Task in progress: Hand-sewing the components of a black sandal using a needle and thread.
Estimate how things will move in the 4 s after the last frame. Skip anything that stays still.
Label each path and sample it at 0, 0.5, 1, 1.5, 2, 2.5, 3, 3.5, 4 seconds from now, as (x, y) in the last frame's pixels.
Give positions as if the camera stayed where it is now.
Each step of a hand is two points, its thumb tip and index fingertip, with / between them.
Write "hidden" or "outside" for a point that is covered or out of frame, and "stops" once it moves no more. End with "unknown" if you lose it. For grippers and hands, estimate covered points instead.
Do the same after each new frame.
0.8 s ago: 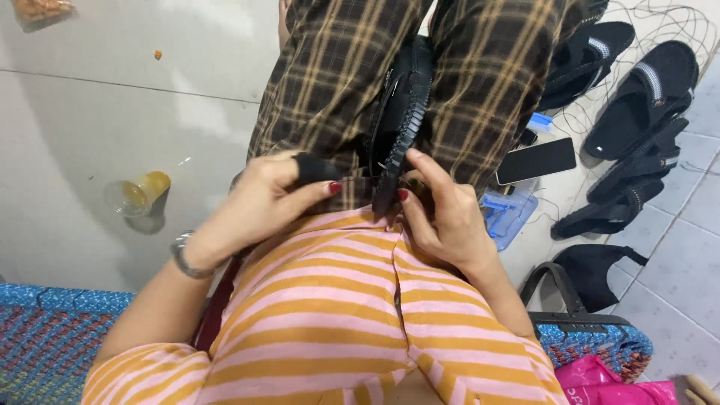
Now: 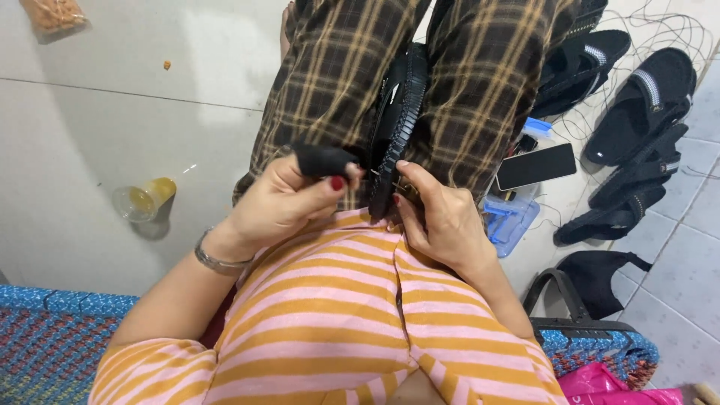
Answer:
sewing awl with brown handle: (403, 187) (430, 201) (457, 215) (443, 219) (481, 239) (526, 264) (535, 247) (544, 230) (553, 212)
left hand: (340, 175)/(348, 163) (385, 208)/(362, 189) (382, 197)/(358, 160) (389, 201)/(371, 178) (393, 210)/(376, 188) (408, 215)/(397, 170) (402, 207)/(409, 181) (401, 215)/(417, 166) (299, 139)/(305, 138)
right hand: (402, 200)/(399, 165) (403, 207)/(396, 192) (437, 222)/(433, 205) (416, 218)/(421, 213) (430, 252)/(423, 248) (480, 262)/(479, 252) (505, 288)/(486, 267) (439, 227)/(433, 214) (512, 219)/(528, 186)

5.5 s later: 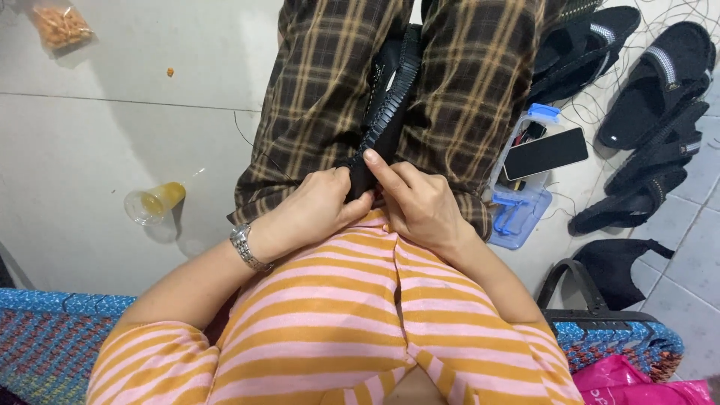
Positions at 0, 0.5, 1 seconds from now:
left hand: (375, 195)/(345, 196) (343, 196)/(333, 187) (352, 190)/(356, 179)
right hand: (387, 186)/(367, 156) (388, 185)/(382, 147) (387, 191)/(385, 174)

